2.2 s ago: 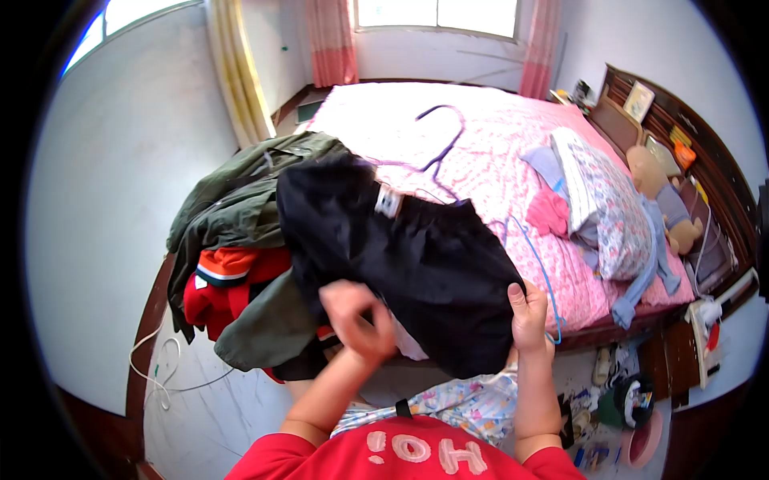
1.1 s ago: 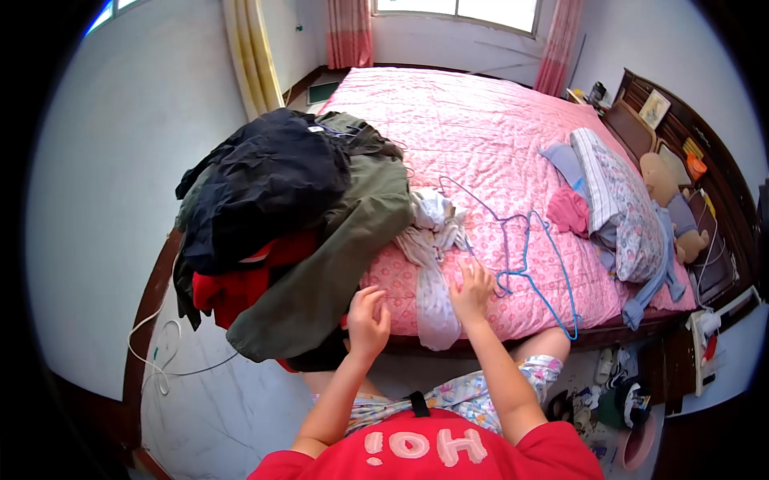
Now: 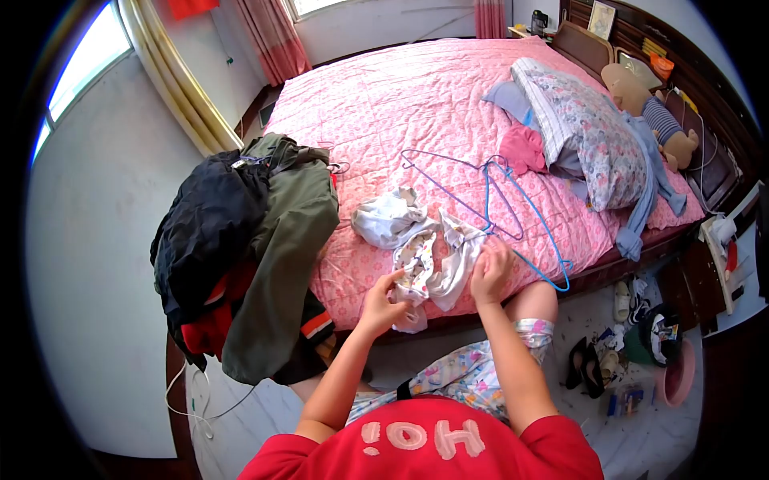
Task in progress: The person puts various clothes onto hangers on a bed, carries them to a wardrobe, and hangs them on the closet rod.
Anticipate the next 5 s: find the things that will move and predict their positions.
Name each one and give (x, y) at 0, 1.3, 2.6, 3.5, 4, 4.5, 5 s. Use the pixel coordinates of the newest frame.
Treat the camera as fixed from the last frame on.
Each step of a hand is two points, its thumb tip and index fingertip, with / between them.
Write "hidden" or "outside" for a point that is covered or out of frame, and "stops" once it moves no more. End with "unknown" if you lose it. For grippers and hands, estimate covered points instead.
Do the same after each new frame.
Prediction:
white patterned pants: (430, 266) (401, 267) (391, 278) (395, 247) (440, 269) (463, 284) (466, 307)
purple hanger: (475, 180) (476, 186) (460, 206) (384, 289) (449, 204) (464, 185) (487, 183)
left hand: (408, 303)/(402, 276) (361, 249)/(345, 233) (383, 274)/(388, 263) (427, 229)/(439, 217) (440, 307)/(430, 289) (474, 343)/(465, 330) (415, 262)/(415, 240)
right hand: (480, 254)/(484, 248) (525, 255)/(514, 258) (500, 267)/(493, 268) (427, 361)/(423, 358) (493, 336)/(492, 340) (512, 319)/(509, 320) (563, 318)/(562, 316)

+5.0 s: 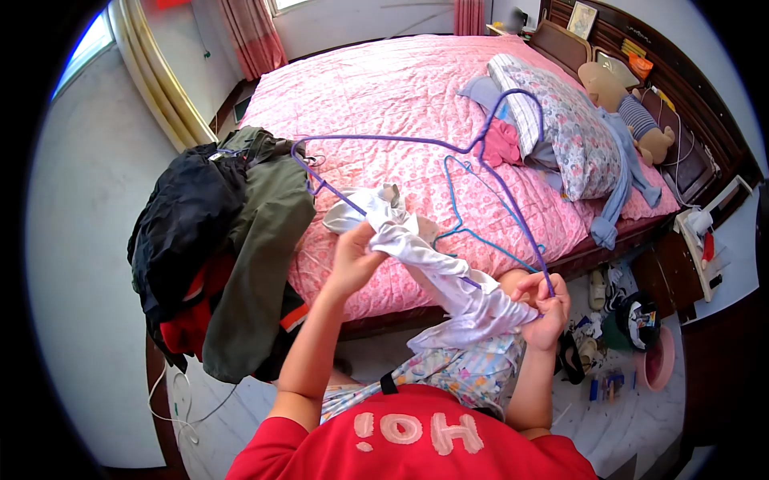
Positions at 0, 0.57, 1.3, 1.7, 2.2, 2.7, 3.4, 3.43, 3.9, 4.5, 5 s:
white patterned pants: (451, 288) (437, 293) (387, 264) (387, 251) (400, 261) (406, 279) (209, 332) (192, 329) (134, 222) (173, 240) (173, 240)
purple hanger: (463, 174) (425, 195) (432, 195) (444, 188) (441, 182) (429, 192) (150, 202) (134, 195) (187, 117) (224, 164) (224, 164)
white T-shirt: (361, 206) (361, 206) (361, 206) (361, 206) (361, 206) (361, 206) (361, 206) (361, 206) (361, 206) (368, 213) (394, 267)
left hand: (395, 249)/(394, 227) (370, 262)/(377, 254) (318, 235)/(309, 234) (404, 269)/(405, 273) (444, 302)/(449, 302) (425, 269)/(435, 273) (313, 312)/(242, 332) (296, 311)/(228, 326) (170, 314)/(145, 296) (321, 283)/(316, 270) (379, 289)/(375, 282)
right hand: (544, 299)/(542, 298) (527, 283)/(524, 286) (522, 285)/(518, 292) (519, 290)/(514, 296) (516, 295)/(513, 300) (511, 297)/(508, 300) (315, 222)/(325, 249) (287, 212)/(295, 239) (214, 161)/(210, 158) (387, 241)/(384, 232) (426, 259)/(434, 248)

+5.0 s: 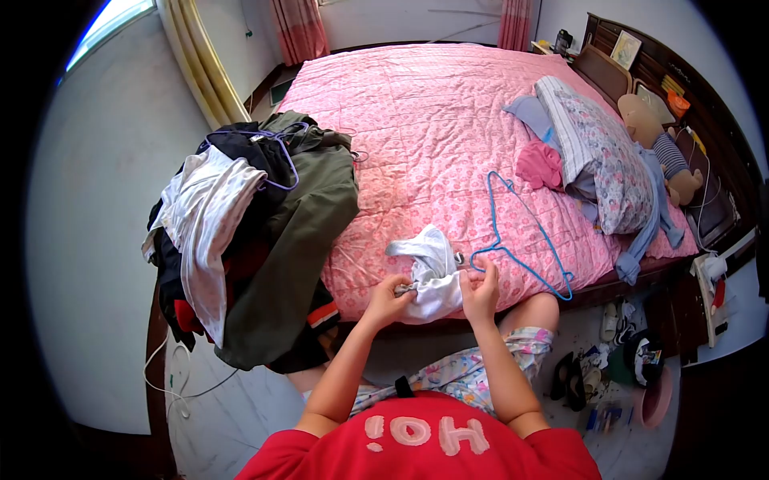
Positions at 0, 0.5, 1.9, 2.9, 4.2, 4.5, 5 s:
white T-shirt: (430, 276) (428, 196) (432, 262) (429, 271) (426, 273) (415, 271) (430, 280)
blue hanger: (517, 240) (517, 240) (533, 236) (539, 241) (493, 244) (447, 250) (448, 245)
left hand: (413, 296)/(410, 289) (342, 239)/(337, 230) (348, 265)/(353, 271) (444, 290)/(450, 301) (396, 259)/(407, 254) (441, 281)/(456, 281) (390, 269)/(417, 256)
right hand: (465, 273)/(475, 263) (506, 214)/(502, 220) (540, 277)/(545, 274) (447, 287)/(442, 294) (517, 310)/(542, 285) (494, 318)/(513, 289) (464, 325)/(492, 295)

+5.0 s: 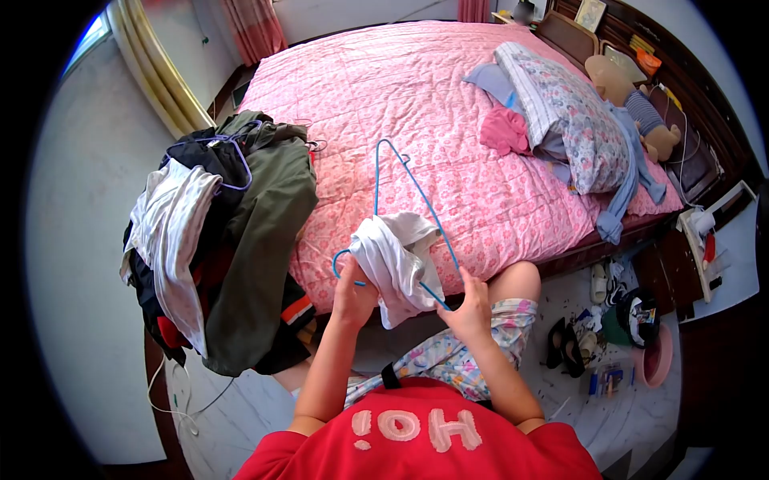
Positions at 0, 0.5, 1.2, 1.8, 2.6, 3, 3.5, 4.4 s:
white T-shirt: (396, 262) (409, 269) (450, 243) (438, 232) (411, 220) (435, 234) (418, 270) (420, 237)
blue hanger: (402, 222) (434, 257) (433, 292) (404, 272) (361, 230) (327, 235) (350, 257) (338, 191)
left hand: (347, 255)/(376, 238) (374, 263)/(389, 258) (365, 264)/(395, 267) (336, 256)/(369, 246) (315, 249)/(335, 229) (264, 235)/(290, 229) (292, 238)/(324, 244) (269, 169)/(310, 167)
right hand: (439, 304)/(463, 270) (430, 267)/(423, 272) (526, 185)/(518, 182) (493, 288)/(478, 275) (470, 279)/(468, 263) (562, 246)/(554, 248) (472, 239)/(503, 208) (494, 234)/(499, 221)

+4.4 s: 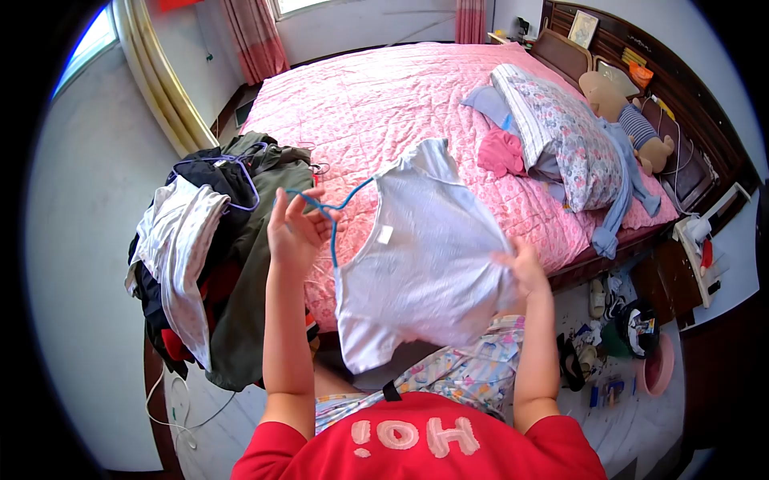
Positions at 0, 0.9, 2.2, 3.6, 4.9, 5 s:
white patterned pants: (178, 242) (178, 242) hidden (160, 205) outside outside
purple hanger: (232, 169) (232, 169) hidden (216, 141) outside outside
white T-shirt: (421, 258) (441, 217) (417, 189) (438, 129) outside outside
blue hanger: (342, 214) (364, 199) (364, 199) (461, 94) outside outside
left hand: (278, 191)/(317, 191) (387, 239)/(382, 219) (396, 228)/(386, 207) (248, 179)/(241, 174) unknown
right hand: (491, 254)/(496, 241) (452, 252)/(455, 232) (406, 201)/(400, 190) (509, 138)/(513, 141) outside outside

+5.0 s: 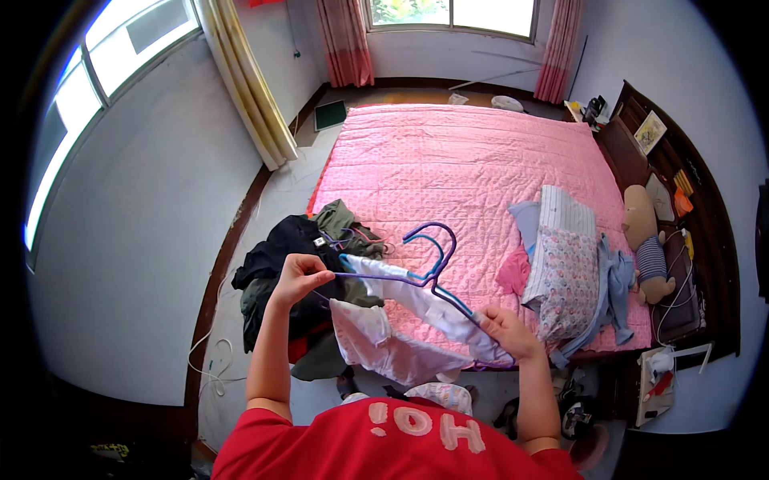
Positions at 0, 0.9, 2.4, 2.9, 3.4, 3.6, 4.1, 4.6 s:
black shorts: (282, 258) (282, 258) outside outside hidden hidden hidden hidden
purple hanger: hidden (331, 240) outside hidden hidden hidden hidden hidden
white patterned pants: (387, 342) (393, 318) outside outside outside hidden hidden hidden
purple hanger: (427, 284) (415, 291) outside hidden hidden hidden hidden hidden
white T-shirt: (427, 306) (405, 294) outside outside outside hidden hidden hidden
blue hanger: (435, 274) (427, 293) outside outside outside hidden hidden hidden
left hand: (333, 276)/(324, 281) (341, 277)/(331, 270) outside outside unknown
right hand: (477, 323)/(475, 325) (408, 342)/(416, 342) outside outside outside unknown

